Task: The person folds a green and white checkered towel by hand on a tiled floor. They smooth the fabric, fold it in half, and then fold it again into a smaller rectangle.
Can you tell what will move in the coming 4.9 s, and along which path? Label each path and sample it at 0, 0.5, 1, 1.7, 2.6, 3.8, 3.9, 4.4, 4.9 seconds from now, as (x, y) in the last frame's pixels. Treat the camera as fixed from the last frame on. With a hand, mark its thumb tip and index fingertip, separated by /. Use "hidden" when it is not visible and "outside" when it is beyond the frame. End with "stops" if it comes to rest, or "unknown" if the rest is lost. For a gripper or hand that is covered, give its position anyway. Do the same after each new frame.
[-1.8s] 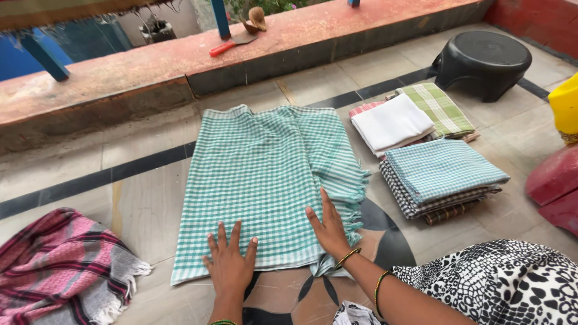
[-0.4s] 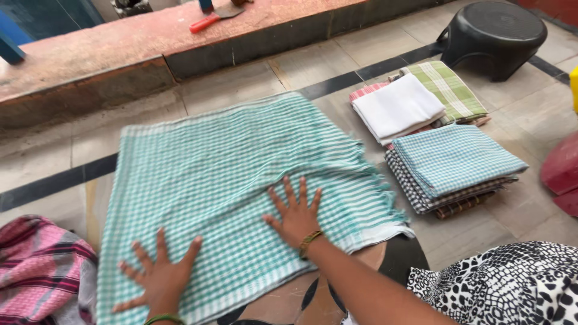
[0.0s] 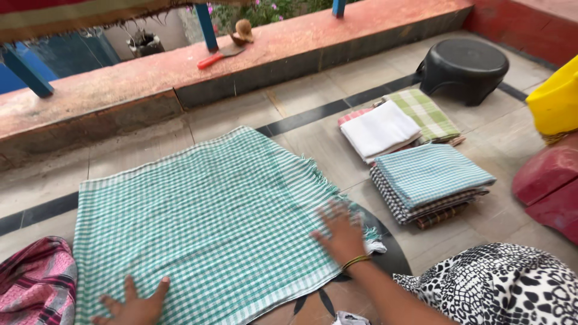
green and white checkered towel: (212, 230) (207, 216) (223, 225) (230, 209) (208, 219) (205, 219) (201, 220) (196, 220) (217, 206)
left hand: (170, 277)/(124, 275) (257, 240)/(245, 221) (285, 257)/(255, 233) (271, 232)/(258, 212) (276, 230)/(256, 210) (276, 231)/(256, 210) (277, 232)/(258, 211) (278, 230)/(255, 208) (270, 230)/(250, 210)
right hand: (310, 234)/(319, 208) (277, 236)/(271, 213) (309, 228)/(312, 203) (274, 238)/(265, 216) (264, 209)/(253, 202) (254, 180)/(250, 164) (250, 188)/(241, 173) (239, 200)/(233, 195) (293, 132)/(294, 109)

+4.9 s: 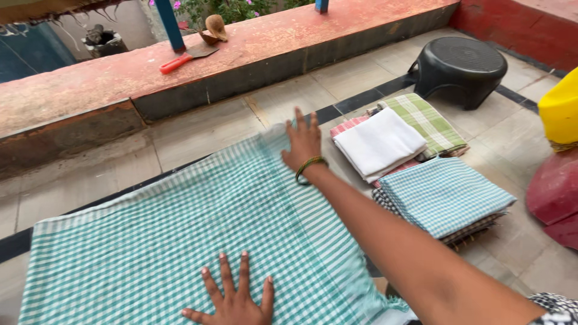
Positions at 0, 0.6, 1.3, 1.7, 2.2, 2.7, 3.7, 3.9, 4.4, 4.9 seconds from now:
green and white checkered towel: (199, 253) (194, 249) (198, 278) (205, 284) (206, 275) (210, 300) (200, 312) (197, 305) (207, 292) (208, 294)
left hand: (266, 280)/(240, 256) (268, 282)/(241, 256) (271, 279)/(243, 255) (269, 274)/(243, 250) (278, 288)/(246, 254) outside outside/(266, 324) outside/(258, 312) outside/(199, 318) outside/(245, 320)
right hand: (286, 152)/(287, 125) (300, 206)/(304, 183) (294, 235)/(296, 204) (294, 230)/(295, 203) (294, 226)/(294, 197) outside/(320, 297) (296, 310)/(297, 269) (307, 307)/(304, 266) (334, 266)/(344, 235) (343, 267)/(352, 235)

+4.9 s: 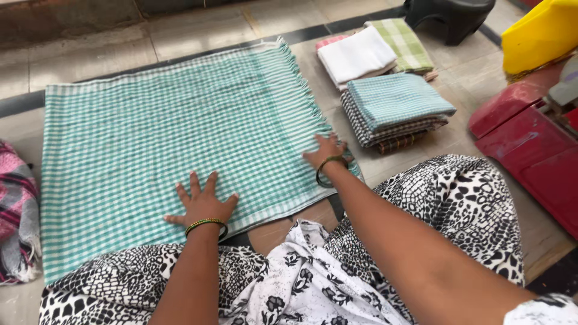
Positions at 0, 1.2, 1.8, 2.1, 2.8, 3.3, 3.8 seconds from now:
green and white checkered towel: (185, 144) (225, 163) (225, 163) (225, 163) (183, 130) (185, 131) (190, 139)
left hand: (237, 197)/(214, 175) outside outside outside (223, 146)/(207, 123) (222, 164)/(201, 147) (194, 160)/(170, 152)

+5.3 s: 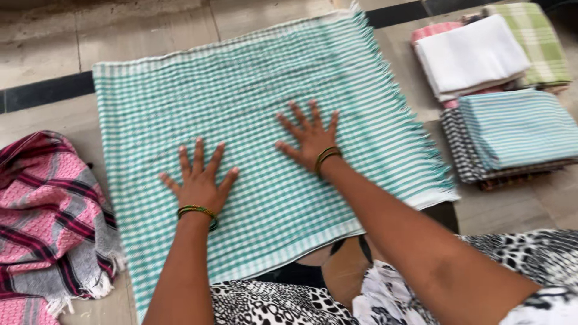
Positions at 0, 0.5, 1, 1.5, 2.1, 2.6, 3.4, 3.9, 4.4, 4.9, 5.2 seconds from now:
green and white checkered towel: (257, 144) (265, 144) (267, 139) (272, 144) (264, 134) (261, 137) (260, 139) (260, 142) (271, 140) (246, 123) (232, 113)
left hand: (239, 170)/(222, 145) (160, 174)/(132, 162) (205, 171)/(178, 155) (175, 186)/(145, 160) (147, 203)/(130, 182) (220, 242)/(202, 197) (215, 282)/(195, 222) (213, 282)/(193, 222) (228, 244)/(215, 194) (278, 187)/(264, 150) (278, 169)/(258, 136)
right hand: (276, 146)/(279, 114) (297, 129)/(307, 103) (250, 208)/(245, 176) (280, 201)/(281, 173) (224, 205)/(217, 177) (227, 205)/(221, 175) (328, 166)/(346, 142) (261, 214)/(258, 179) (366, 157)/(387, 131) (326, 112)/(334, 87) (315, 86)/(320, 64)

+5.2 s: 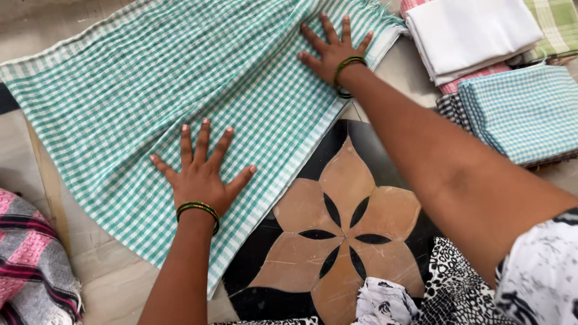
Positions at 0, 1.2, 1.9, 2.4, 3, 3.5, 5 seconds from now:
green and white checkered towel: (194, 104) (305, 125) (232, 125) (241, 120) (233, 115) (243, 132) (233, 94)
left hand: (255, 172)/(229, 131) (269, 153)/(247, 128) (164, 182)/(123, 165) (239, 194)/(218, 162) (254, 192)/(233, 154) (237, 221)/(198, 190) (209, 194)/(166, 174)
right hand: (299, 60)/(304, 29) (334, 125)/(346, 92) (355, 116)/(374, 86) (289, 185)/(287, 147) (289, 189)/(286, 155) (351, 181)/(362, 143) (345, 157)/(352, 126)

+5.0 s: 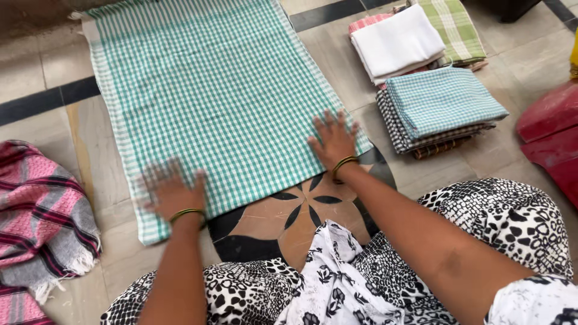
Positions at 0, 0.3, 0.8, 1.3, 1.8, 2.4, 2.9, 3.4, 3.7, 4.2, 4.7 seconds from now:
green and white checkered towel: (221, 95) (220, 101) (228, 108) (231, 102) (228, 108) (225, 105) (224, 106) (222, 104) (226, 108) (227, 109) (222, 110)
left hand: (203, 169)/(172, 155) (258, 169)/(245, 149) (242, 178)/(205, 168) (261, 176)/(236, 158) (210, 200)/(166, 182) (157, 224)/(131, 212) (160, 228)/(139, 221) (154, 238)/(142, 226) (142, 236)/(124, 222) (181, 203)/(172, 203) (168, 215)/(146, 211)
right hand: (306, 140)/(311, 119) (259, 170)/(254, 147) (332, 147)/(345, 124) (261, 186)/(255, 161) (275, 189)/(270, 162) (277, 186)/(272, 161) (216, 218)/(206, 194) (219, 220)/(205, 197) (220, 218)/(206, 195) (223, 219)/(209, 196) (277, 197)/(274, 169)

